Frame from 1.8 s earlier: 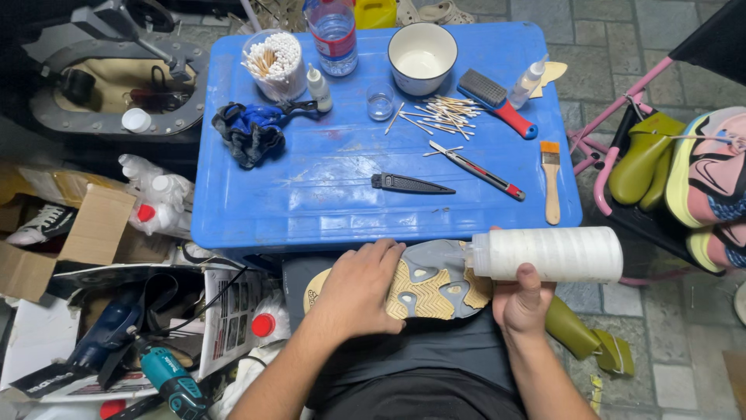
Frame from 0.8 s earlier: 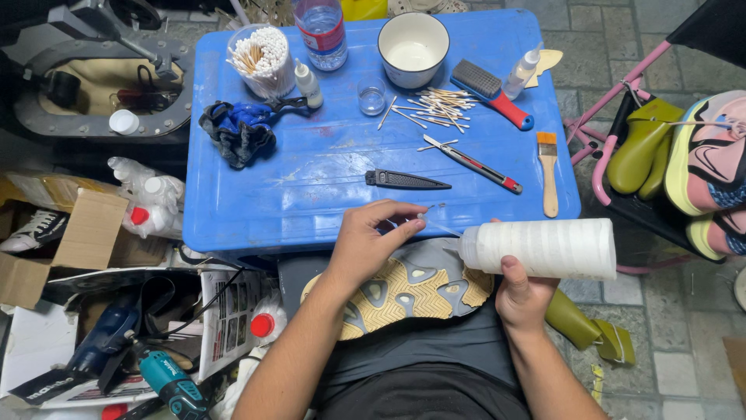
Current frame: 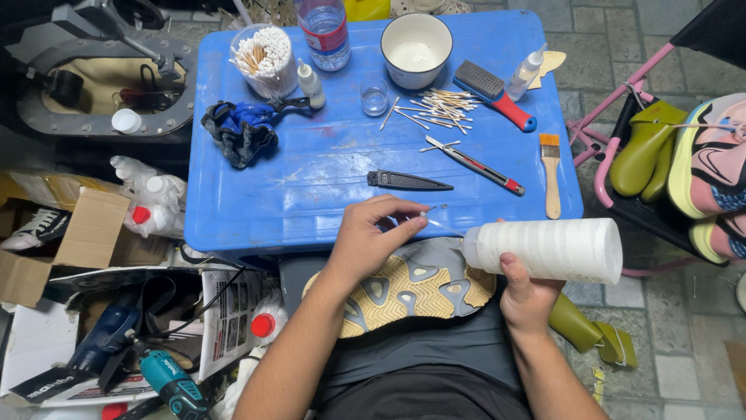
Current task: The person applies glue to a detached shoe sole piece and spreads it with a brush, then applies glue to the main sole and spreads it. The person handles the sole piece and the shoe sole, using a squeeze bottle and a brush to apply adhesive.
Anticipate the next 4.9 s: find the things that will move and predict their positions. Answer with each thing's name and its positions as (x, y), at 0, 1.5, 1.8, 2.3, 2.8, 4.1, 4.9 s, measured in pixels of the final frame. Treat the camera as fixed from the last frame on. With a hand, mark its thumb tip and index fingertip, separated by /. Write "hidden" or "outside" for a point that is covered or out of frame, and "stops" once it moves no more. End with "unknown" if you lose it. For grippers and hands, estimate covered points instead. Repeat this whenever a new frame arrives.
large white squeeze bottle: (543, 250) (516, 239) (512, 241) (541, 249) (552, 255) (547, 240) (555, 239)
left hand: (422, 222)/(425, 210) (397, 212)/(400, 208) (394, 214)/(398, 211) (424, 231)/(421, 222) (434, 243)/(428, 235) (425, 233)/(424, 222) (428, 235)/(427, 222)
right hand: (505, 253)/(528, 224) (477, 248)/(494, 221) (474, 252)/(493, 224) (503, 259)/(522, 232) (516, 265)/(531, 238) (516, 249)/(526, 228) (527, 246)/(538, 223)

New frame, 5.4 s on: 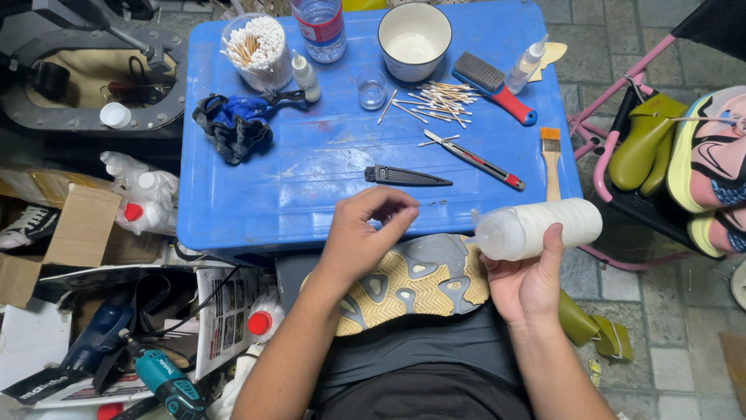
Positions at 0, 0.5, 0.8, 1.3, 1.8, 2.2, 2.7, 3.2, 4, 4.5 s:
large white squeeze bottle: (539, 229) (420, 183) (339, 142) (314, 121) stops
sneaker with tan and gray sole: (399, 285) (399, 285) (399, 285) (399, 285) (417, 297) (417, 298) (473, 278) (472, 291) stops
black flat brush: (407, 177) (407, 177) (407, 177) (414, 180) (501, 244) (538, 227) (577, 230) (521, 258) (513, 271) (506, 281)
left hand: (416, 217)/(416, 205) (441, 223)/(397, 148) (369, 154)/(326, 111) (344, 137)/(268, 92) (424, 304)/(413, 255) (428, 293)/(411, 260) (469, 282)/(436, 240) (474, 305)/(438, 249) (479, 324)/(438, 246) (481, 326)/(436, 252)
right hand: (565, 226)/(521, 211) (472, 168)/(402, 166) (414, 197)/(403, 204) (427, 190)/(425, 173) (509, 258)/(514, 254) (540, 241)/(554, 236) (575, 234)/(586, 224) (505, 256)/(519, 250) (495, 268)/(511, 261) (489, 276)/(506, 265)

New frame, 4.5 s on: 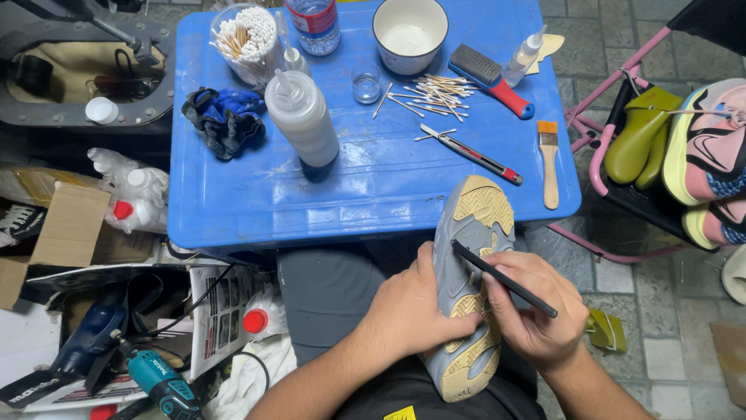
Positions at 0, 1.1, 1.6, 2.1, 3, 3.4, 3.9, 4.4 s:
sneaker with tan and gray sole: (469, 288) (469, 289) (470, 289) (459, 304) (451, 311) (449, 311) (434, 317) (421, 337)
black flat brush: (504, 279) (509, 284) (519, 290) (519, 274) (498, 291) (500, 293) (523, 271) (491, 271)
left hand: (477, 323)/(431, 249) (478, 322)/(427, 251) (477, 323)/(428, 252) (465, 324)/(422, 262) (458, 331)/(415, 269) (457, 332)/(414, 270) (437, 320)/(424, 265) (423, 335)/(436, 296)
right hand: (486, 274)/(503, 263) (494, 284)/(508, 269) (501, 284)/(517, 273) (500, 274)/(512, 262) (492, 297)/(490, 279) (496, 299)/(490, 281) (515, 274)/(511, 260) (489, 282)/(485, 269)

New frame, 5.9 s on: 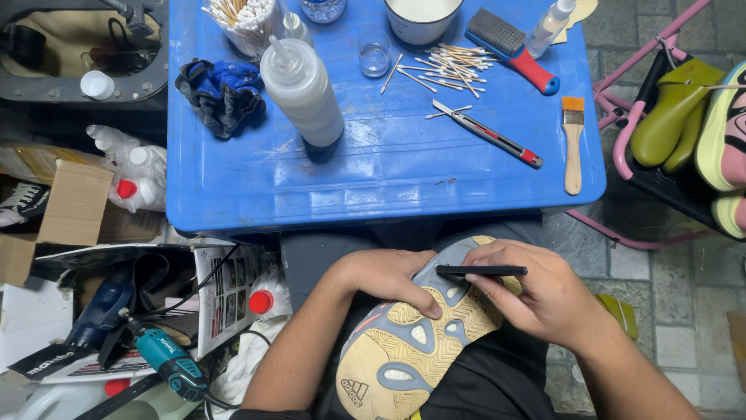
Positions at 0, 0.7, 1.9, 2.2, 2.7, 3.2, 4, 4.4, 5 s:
sneaker with tan and gray sole: (424, 325) (421, 327) (416, 299) (416, 288) (404, 291) (402, 293) (402, 294) (405, 287) (406, 284)
black flat brush: (480, 271) (484, 275) (491, 261) (491, 261) (479, 264) (495, 267) (485, 266) (487, 261) (478, 270)
left hand: (434, 316)/(439, 279) (432, 317)/(441, 280) (417, 286)/(419, 252) (431, 336)/(390, 244) (387, 326)/(407, 245) (384, 326)/(403, 248) (385, 327)/(406, 251) (384, 320)/(408, 241) (389, 314)/(412, 238)
right hand: (475, 283)/(479, 267) (483, 285)/(480, 268) (492, 269)/(488, 254) (493, 265)/(490, 252) (479, 272)/(476, 258) (491, 274)/(491, 265) (480, 274)/(481, 266) (481, 269)/(482, 257) (471, 277)/(477, 269)

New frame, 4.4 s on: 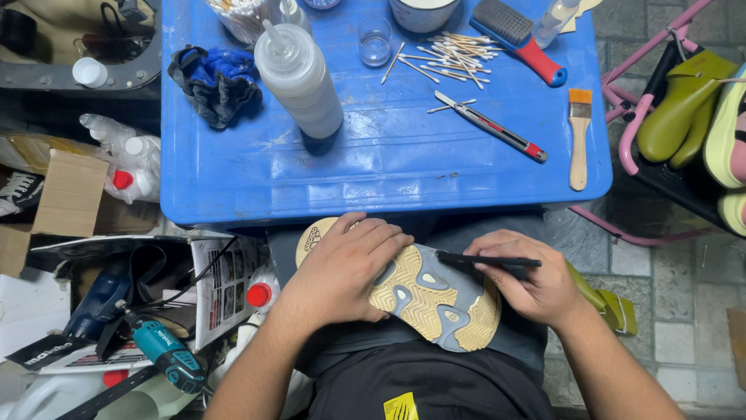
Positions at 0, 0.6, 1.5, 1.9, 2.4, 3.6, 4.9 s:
sneaker with tan and gray sole: (403, 285) (405, 281) (393, 269) (403, 262) stops
black flat brush: (488, 260) (479, 269) (495, 248) (511, 251) (518, 249) (519, 265) (507, 221)
left hand: (382, 317)/(407, 238) (387, 311)/(411, 234) (364, 307)/(386, 216) (393, 295)/(396, 212) (388, 297)/(394, 211) stops
right hand: (482, 268)/(484, 256) (471, 276)/(478, 268) (490, 257)/(488, 242) (509, 260)/(503, 246) (518, 257)/(512, 245) (518, 278)/(513, 265) (502, 231)/(504, 218)

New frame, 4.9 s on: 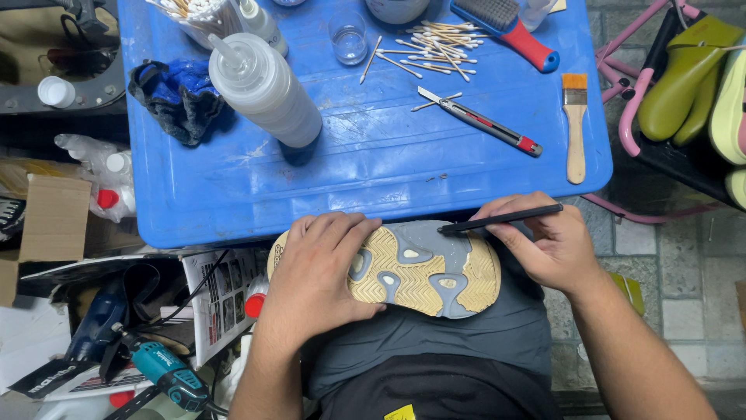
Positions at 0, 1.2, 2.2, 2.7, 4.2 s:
black flat brush: (500, 219) (520, 232) (527, 239) (504, 241) (514, 265)
right hand: (495, 229)/(496, 216) (513, 240)/(514, 227) (523, 251)/(522, 237) (507, 245)/(499, 239) (497, 269)/(519, 266)

